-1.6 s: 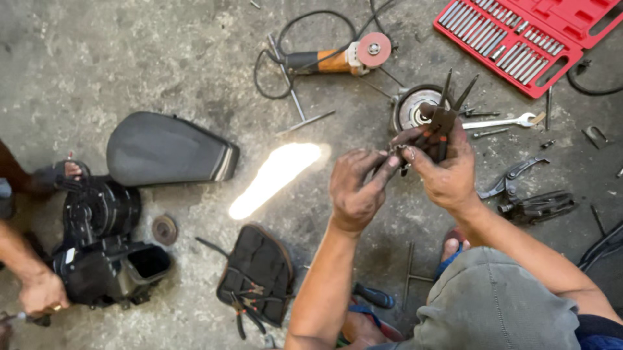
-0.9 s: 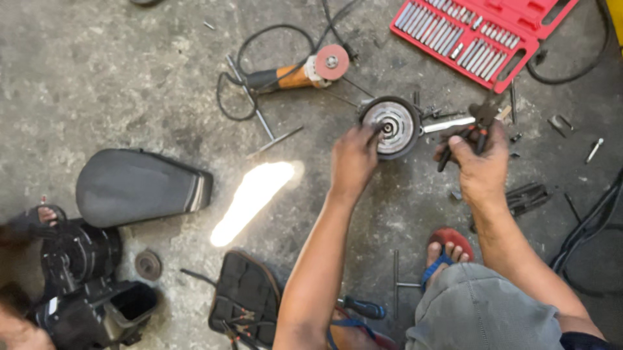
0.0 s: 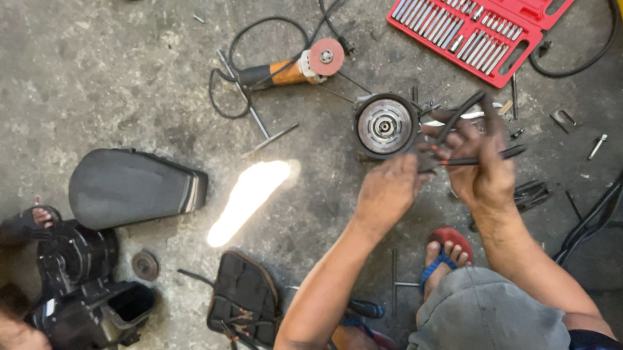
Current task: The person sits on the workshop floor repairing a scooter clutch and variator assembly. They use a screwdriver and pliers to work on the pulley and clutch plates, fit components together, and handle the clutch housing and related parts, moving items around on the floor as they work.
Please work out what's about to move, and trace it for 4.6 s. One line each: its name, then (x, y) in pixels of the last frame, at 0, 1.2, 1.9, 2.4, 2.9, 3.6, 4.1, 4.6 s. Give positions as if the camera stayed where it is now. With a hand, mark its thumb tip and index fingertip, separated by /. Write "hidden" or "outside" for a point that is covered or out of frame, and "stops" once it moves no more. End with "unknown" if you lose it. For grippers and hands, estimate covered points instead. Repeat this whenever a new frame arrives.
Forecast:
black-handled snap ring pliers: (443, 153) (386, 118) (377, 118) (376, 119) (372, 118) (373, 135) (375, 136) (374, 129)
left hand: (428, 179)/(412, 165) (370, 171)/(371, 140) (370, 170)/(364, 142) (374, 171)/(368, 142) (370, 171)/(366, 142) (369, 173)/(364, 144) (366, 172)/(364, 142) (363, 174)/(361, 145)
right hand: (497, 139)/(486, 87) (404, 112)/(415, 61) (387, 110)/(393, 63) (387, 111)/(393, 65) (381, 108)/(387, 63) (384, 142)/(398, 97) (398, 145)/(415, 100) (395, 117)/(405, 77)

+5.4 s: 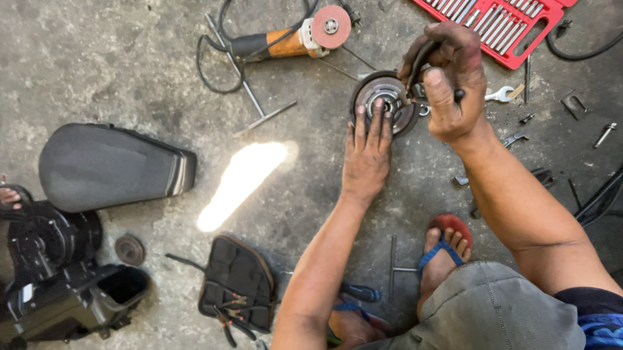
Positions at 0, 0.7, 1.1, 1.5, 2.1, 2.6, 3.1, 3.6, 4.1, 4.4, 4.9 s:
black-handled snap ring pliers: (415, 91) (414, 108) (411, 99) (414, 97) (416, 93) (415, 85) (424, 87) (447, 83) (441, 80) (436, 75) (440, 88)
left hand: (385, 144)/(387, 113) (387, 148)/(384, 116) (370, 142)/(383, 113) (362, 147)/(374, 128) (370, 151)/(378, 133) (369, 148)/(376, 133) (364, 147)/(387, 128) (368, 154)/(395, 131) (373, 157)/(397, 134) (377, 155)/(401, 132) (379, 153)/(405, 129)
right hand: (431, 75)/(433, 34) (429, 110)/(444, 67) (429, 101)/(434, 62) (428, 96)/(430, 63) (430, 93)/(436, 67) (426, 86)/(436, 44) (433, 88)/(427, 57) (459, 113)/(457, 66) (454, 103)/(451, 64) (453, 86)/(446, 56) (459, 77)/(453, 52)

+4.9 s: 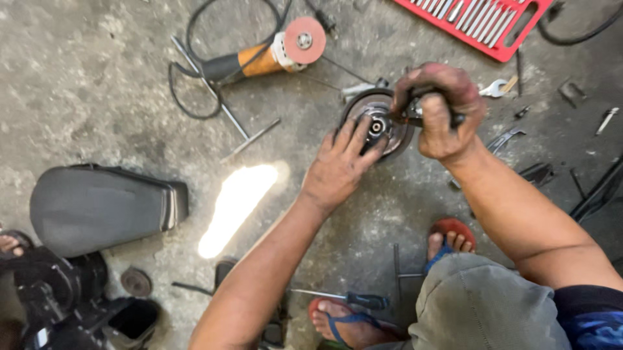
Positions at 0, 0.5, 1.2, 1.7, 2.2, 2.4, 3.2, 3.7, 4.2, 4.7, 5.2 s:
black-handled snap ring pliers: (411, 117) (416, 122) (473, 93) (419, 194) (405, 208) (405, 208) (440, 199) (494, 165) (477, 125) (493, 141) (531, 127)
blue and black screwdriver: (363, 300) (363, 300) (363, 300) (363, 300) (352, 292) (363, 271) (368, 169) (394, 142) (415, 142) (436, 141) (324, 138)
left hand: (361, 164)/(385, 139) (362, 163)/(385, 137) (356, 159)/(378, 134) (364, 149)/(380, 129) (369, 143)/(380, 122) (381, 201)/(377, 156) (416, 133)/(397, 126) (444, 115)/(430, 105) unknown
right hand: (429, 102)/(421, 75) (436, 111)/(427, 85) (558, 109)/(598, 58) (424, 202)/(464, 170) (377, 305)/(349, 288) (375, 270)/(363, 251) (438, 212)/(436, 200) (494, 189)/(479, 170) (505, 173)/(485, 130) (525, 177)/(484, 137) (511, 157)/(493, 105)

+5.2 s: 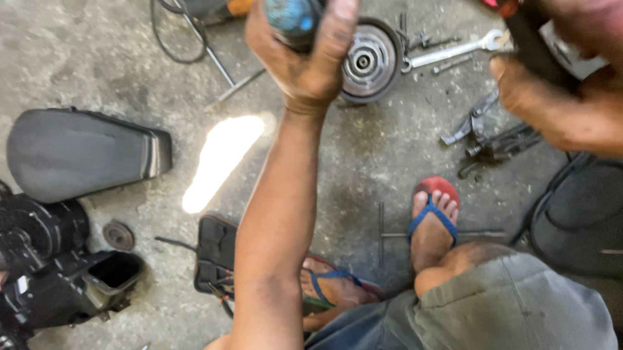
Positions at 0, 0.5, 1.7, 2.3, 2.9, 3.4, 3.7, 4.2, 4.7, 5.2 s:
black-handled snap ring pliers: (521, 24) (479, 11) (489, 87) (483, 97) (478, 104) (500, 155) (412, 238) (410, 218) (414, 221) (408, 49)
blue and black screwdriver: (294, 19) (335, 2) (457, 224) (444, 185) (448, 186) (384, 187) (393, 186) (394, 183) (393, 186) (200, 51)
left hand: (346, 7)/(324, 7) outside (443, 228)/(476, 208) (459, 186)/(465, 157) (451, 197)/(469, 156) (427, 168)/(407, 159) (422, 168)/(403, 162) (429, 164)/(405, 163) (426, 165)/(408, 161) (221, 31)/(227, 34)
right hand: (499, 73)/outside (483, 64)/outside (477, 136)/(498, 70) (478, 147)/(493, 89) (479, 153)/(488, 96) (476, 178)/(475, 141) (472, 245)/(406, 255) (451, 281)/(392, 247) (477, 210)/(428, 205) (388, 93)/(411, 52)

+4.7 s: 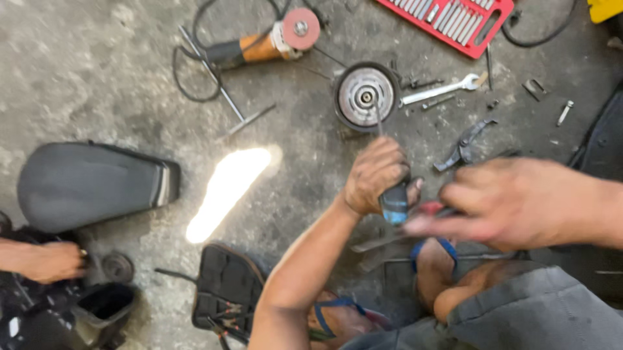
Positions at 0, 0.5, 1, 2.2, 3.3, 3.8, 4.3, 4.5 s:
black-handled snap ring pliers: (414, 231) (396, 89) (400, 91) (404, 69) hidden hidden hidden (404, 45)
blue and black screwdriver: (393, 199) (244, 52) outside (266, 55) (269, 54) (266, 58) (245, 43) (205, 75)
left hand: (421, 180)/(405, 177) (250, 70)/(253, 72) (271, 11)/(266, 20) (291, 45)/(276, 48) (302, 43)/(270, 33) (299, 41)/(267, 32) (273, 24)/(256, 25) (242, 79)/(231, 86)
right hand: (469, 220)/(425, 216) (381, 124)/(398, 90) (383, 125)/(397, 94) (397, 96)/(393, 45) (256, 24)/(257, 14) (255, 22)/(259, 13) (382, 13)/outside (386, 63)/(402, 37)

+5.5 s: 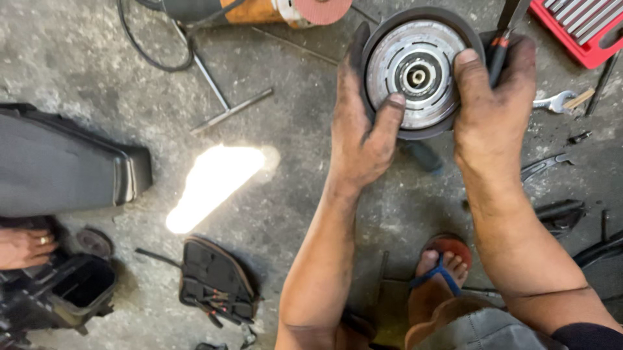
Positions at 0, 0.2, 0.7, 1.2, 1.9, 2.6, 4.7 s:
black-handled snap ring pliers: (502, 37) (522, 13) (521, 12) (516, 17) (497, 46) (470, 94) (370, 193)
round metal clutch pulley assembly: (419, 75) (432, 51) (432, 46) (430, 49) (414, 87) (380, 153) hidden
left hand: (397, 96)/(360, 41) (407, 76)/(367, 17) (408, 68)/(367, 12) (404, 70)/(364, 16) (391, 104)/(359, 54) (340, 151)/(333, 118) (229, 155)/(262, 118)
right hand: (468, 53)/(478, 44) (482, 32)/(500, 6) (483, 23)/(502, 1) (479, 28)/(503, 4) (457, 70)/(474, 61) (423, 125)/(471, 101) unknown

